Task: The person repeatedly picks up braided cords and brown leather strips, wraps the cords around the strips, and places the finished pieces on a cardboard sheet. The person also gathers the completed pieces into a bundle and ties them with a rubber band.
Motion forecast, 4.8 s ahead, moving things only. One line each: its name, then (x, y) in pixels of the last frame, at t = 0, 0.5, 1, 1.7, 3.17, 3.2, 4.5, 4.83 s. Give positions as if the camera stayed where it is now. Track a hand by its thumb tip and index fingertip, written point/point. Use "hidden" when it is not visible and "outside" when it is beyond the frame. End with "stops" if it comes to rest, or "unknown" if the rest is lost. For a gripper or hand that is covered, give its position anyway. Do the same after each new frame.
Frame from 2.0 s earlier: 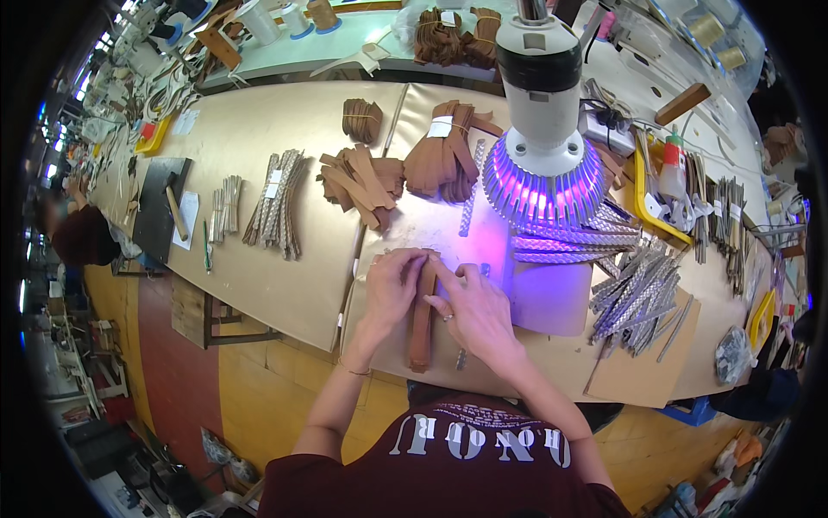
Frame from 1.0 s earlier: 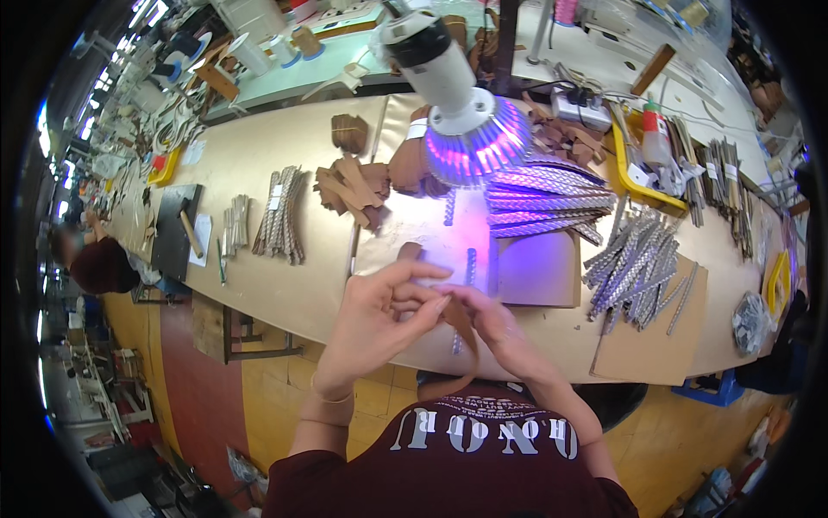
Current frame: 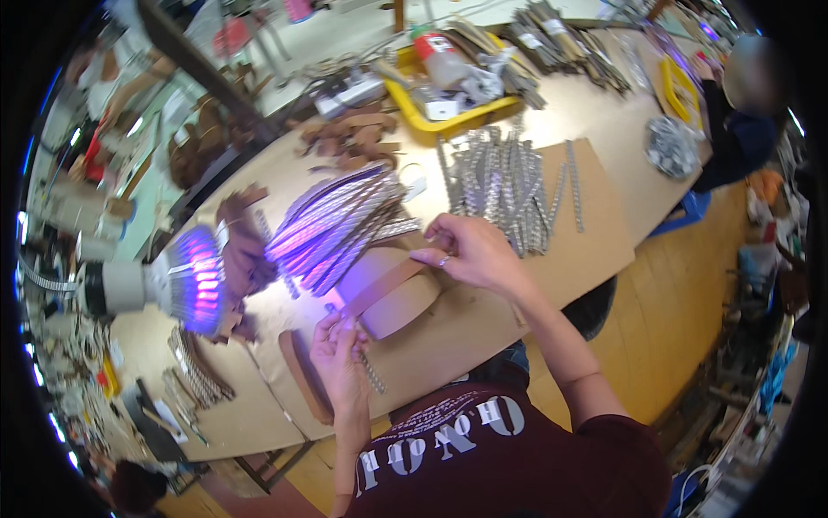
silver braided cord: hidden hidden (545, 235) (363, 293) (383, 295) (382, 295) (397, 284) (407, 286)
left hand: (350, 321)/(338, 312) (317, 349)/(310, 337) (414, 338)/(389, 298) (320, 336)/(295, 305) (404, 352)/(381, 330) (410, 348)/(387, 327) (423, 339)/(406, 319) (434, 330)/(402, 306)
right hand: (418, 244)/(437, 239) (517, 193)/(524, 202) (584, 194)/(582, 197) (404, 268)/(399, 251) (381, 294)/(372, 272) (380, 296)/(372, 273) (383, 289)/(375, 251) (390, 287)/(382, 259)

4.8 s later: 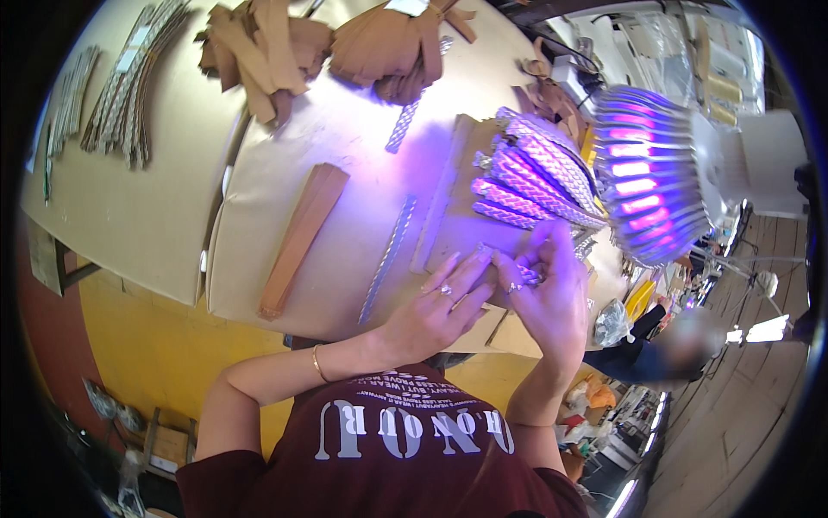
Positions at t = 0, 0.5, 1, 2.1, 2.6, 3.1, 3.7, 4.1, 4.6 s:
brown leather strip: hidden (499, 263) (491, 250) (474, 267) (479, 276) (488, 256) (488, 256) (489, 257) (478, 259)
silver braided cord: (520, 272) (520, 265) (509, 262) (487, 263) (507, 278) (509, 272) (493, 266) (487, 263) (472, 263)
left hand: (479, 311)/(491, 276) (474, 310)/(484, 263) (462, 311)/(475, 260) (466, 323)/(486, 276) (472, 312)/(484, 269) (461, 309)/(490, 271) (453, 312)/(494, 271) (456, 318)/(493, 271) (440, 315)/(491, 276)
right hand: (506, 257)/(536, 240) (537, 267)/(552, 273) (536, 268)/(548, 272) (510, 266)/(504, 275) (540, 297)/(545, 299) (544, 289)/(544, 296) (527, 279)/(524, 287) (521, 269)/(508, 275) (499, 266)/(487, 276)

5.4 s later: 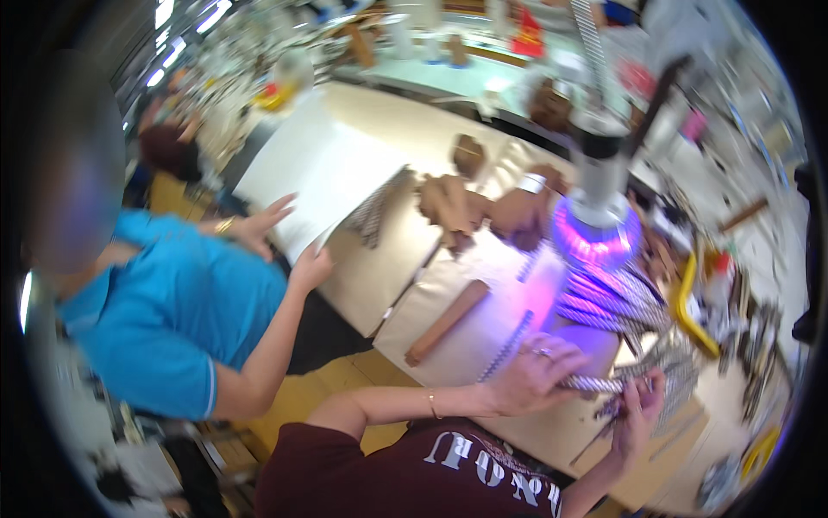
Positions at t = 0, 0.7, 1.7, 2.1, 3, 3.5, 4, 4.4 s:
stack of brown leather strips: (448, 321) (448, 321) (466, 299) (476, 316) (461, 321) (459, 329) (467, 330) (467, 330)
brown leather strip: (593, 387) (625, 301) hidden hidden hidden hidden hidden hidden
silver braided cord: (593, 383) (626, 298) hidden hidden hidden hidden hidden hidden
brown leather strip: hidden hidden hidden hidden hidden hidden (528, 396) (534, 417)
left hand: (574, 392)/(584, 356) (603, 289)/(607, 273) (474, 298)/(465, 280) (485, 321)/(479, 301) (459, 308)/(460, 299) (481, 306)/(485, 295) (521, 405)/(528, 390) (526, 410)/(530, 403)
right hand: (630, 381)/(645, 372) (659, 315)/(667, 318) (662, 399)/(659, 402) (502, 359)/(512, 345) (456, 355)/(467, 349) (547, 409)/(576, 369) (522, 425)/(565, 370) (531, 431)/(586, 375)

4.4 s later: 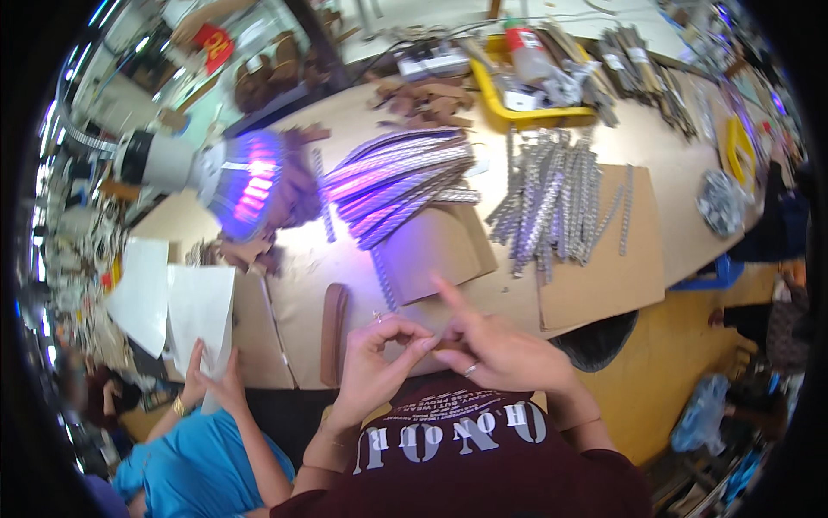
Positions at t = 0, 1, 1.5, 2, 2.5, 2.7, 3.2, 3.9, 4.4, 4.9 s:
brown leather strip: (437, 343) (427, 257) (427, 257) (427, 257) (427, 257) (427, 257) (427, 257) (438, 268) stops
silver braided cord: (626, 210) (624, 209) (619, 215) (440, 234) (380, 233) (376, 222) (389, 226) (430, 260) stops
left hand: (428, 341)/(425, 333) (346, 286)/(350, 279) (364, 301)/(370, 296) (391, 286)/(390, 276) (346, 239)/(349, 216) (346, 229)/(350, 210) (381, 237)/(366, 216) (457, 304)/(424, 274) (466, 312)/(432, 273) (465, 314)/(430, 274)
right hand: (444, 359)/(436, 271) (629, 215)/(638, 214) (613, 217)/(616, 213) (451, 261)/(450, 239) (420, 258)/(406, 231) (437, 254)/(403, 228) (422, 239)/(411, 218) (421, 255)/(447, 248) (427, 254)/(449, 248) (428, 255)/(450, 247)

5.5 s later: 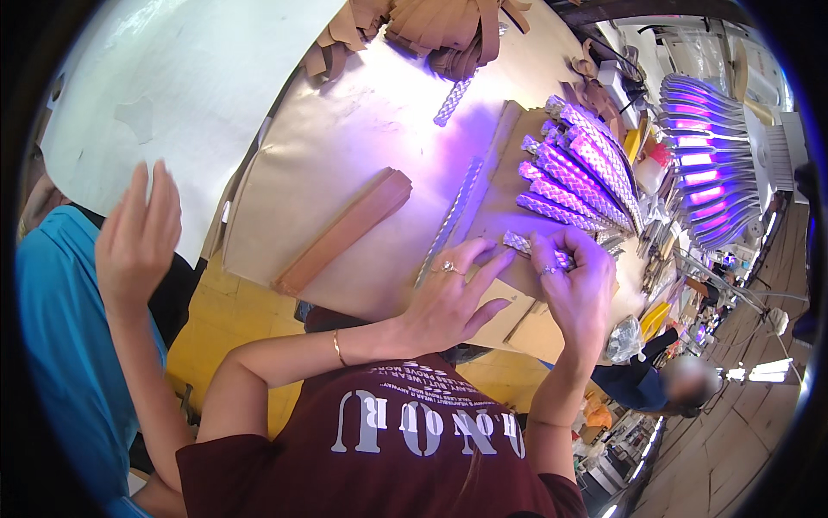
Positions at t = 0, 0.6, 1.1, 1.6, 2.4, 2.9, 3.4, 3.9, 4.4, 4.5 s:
brown leather strip: (524, 254) (526, 254) (524, 251) (517, 248) (496, 235) (505, 240) (506, 232) (526, 243) (514, 240) (514, 239)
silver braided cord: (538, 251) (540, 250) (535, 249) (548, 254) (527, 244) (532, 246) (558, 251) (543, 248) (523, 239) (522, 238)
left hand: (501, 303)/(507, 251) (504, 301)/(508, 250) (506, 307)/(513, 253) (491, 303)/(501, 245) (466, 293)/(486, 237) (482, 307)/(515, 248) (495, 302)/(523, 241) (500, 305)/(521, 243) (488, 303)/(512, 240) (488, 303)/(512, 240)
right hand: (536, 240)/(551, 253) (537, 239)/(549, 254) (534, 238)/(550, 252) (582, 264)/(591, 267) (558, 255)/(552, 253) (562, 261)/(558, 265) (593, 276)/(604, 260) (569, 274)/(568, 267) (540, 256)/(535, 248) (539, 256)/(534, 248)

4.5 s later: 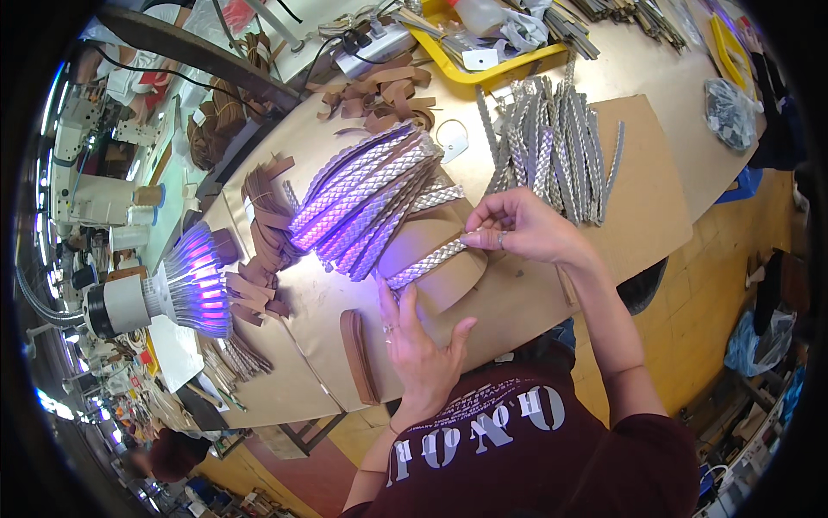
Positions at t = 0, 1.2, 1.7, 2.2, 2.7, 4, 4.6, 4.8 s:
brown leather strip: (431, 264) (400, 266) (405, 266) (413, 264) (412, 265) (425, 263) (444, 271) (438, 273)
silver braided cord: (431, 259) (400, 262) (405, 262) (413, 260) (412, 261) (425, 259) (446, 267) (438, 269)
left hand: (475, 317)/(407, 282) (480, 322)/(436, 281) (483, 306)/(441, 265) (481, 296)/(440, 263) (479, 291)/(439, 264) (455, 299)/(425, 272) (433, 285)/(428, 267) (429, 281)/(427, 262)
right hand: (467, 244)/(468, 237) (453, 254)/(465, 261) (449, 253)/(469, 258) (453, 256)/(480, 250) (450, 252)/(479, 250) (462, 263)/(454, 257) (457, 280)/(460, 265) (452, 282)/(455, 269)

